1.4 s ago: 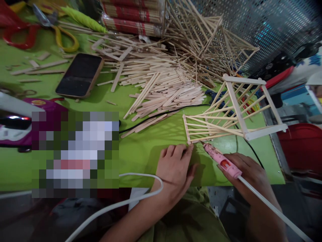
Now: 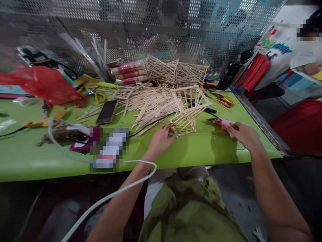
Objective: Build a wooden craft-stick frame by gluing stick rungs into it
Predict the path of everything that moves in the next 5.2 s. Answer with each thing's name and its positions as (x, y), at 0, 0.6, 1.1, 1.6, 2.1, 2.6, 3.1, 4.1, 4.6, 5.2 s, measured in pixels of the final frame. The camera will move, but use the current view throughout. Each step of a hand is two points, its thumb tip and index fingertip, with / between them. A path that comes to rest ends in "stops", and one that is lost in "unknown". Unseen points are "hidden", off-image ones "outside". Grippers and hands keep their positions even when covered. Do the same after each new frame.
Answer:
right hand: (224, 125)/(229, 131) (190, 129)/(192, 131) stops

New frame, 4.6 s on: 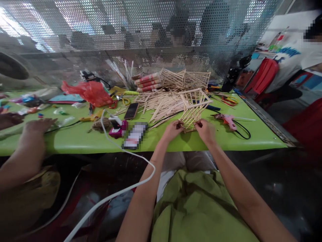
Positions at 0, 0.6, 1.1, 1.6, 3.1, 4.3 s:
right hand: (195, 123)/(196, 125) (195, 122)/(197, 125) (195, 122)/(197, 125) (195, 122)/(196, 126) (195, 122)/(196, 126) (206, 117)/(204, 121)

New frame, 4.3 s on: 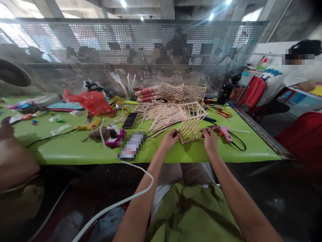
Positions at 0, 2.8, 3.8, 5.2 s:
thin wooden stick: hidden hidden (161, 126) (200, 143)
left hand: (181, 134)/(180, 134) (163, 120)/(161, 118) (166, 123)/(165, 122) (180, 145)/(181, 141)
right hand: (203, 128)/(201, 132) (196, 143)/(194, 142) (195, 139)/(195, 139) (198, 138)/(195, 139)

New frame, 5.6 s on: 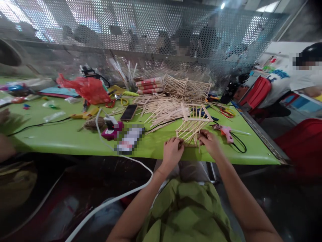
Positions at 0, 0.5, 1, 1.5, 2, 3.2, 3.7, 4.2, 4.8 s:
thin wooden stick: (199, 140) (197, 134) (198, 133) (199, 131) (197, 130) (195, 130) (195, 131) (197, 128) (197, 126)
left hand: (182, 145)/(183, 144) (183, 146)/(183, 144) (183, 146)/(183, 144) (183, 146)/(183, 144) (179, 128)/(179, 129) (199, 110)/(200, 109) stops

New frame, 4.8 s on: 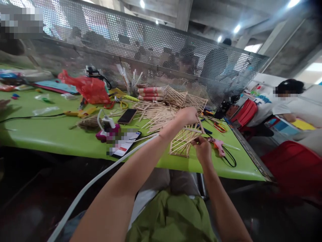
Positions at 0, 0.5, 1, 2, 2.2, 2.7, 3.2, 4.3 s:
thin wooden stick: (193, 137) (192, 137) (192, 137) (202, 132) (196, 153) (186, 154) (183, 155) (196, 170)
dark blue cutting shears: (207, 132) (207, 132) (207, 132) (207, 132) (207, 132) (207, 132) hidden (233, 148)
left hand: (196, 122)/(195, 122) (196, 122)/(196, 122) (196, 121)/(197, 121) (214, 108)/(218, 113) (210, 130)/(211, 133) (207, 140)/(204, 143) (202, 139)/(201, 141) (214, 153)/(208, 155)
right hand: (192, 140)/(192, 141) (192, 140)/(192, 142) (191, 140)/(193, 142) (184, 135)/(185, 135) (195, 129)/(195, 129) (198, 127)/(200, 125) unknown

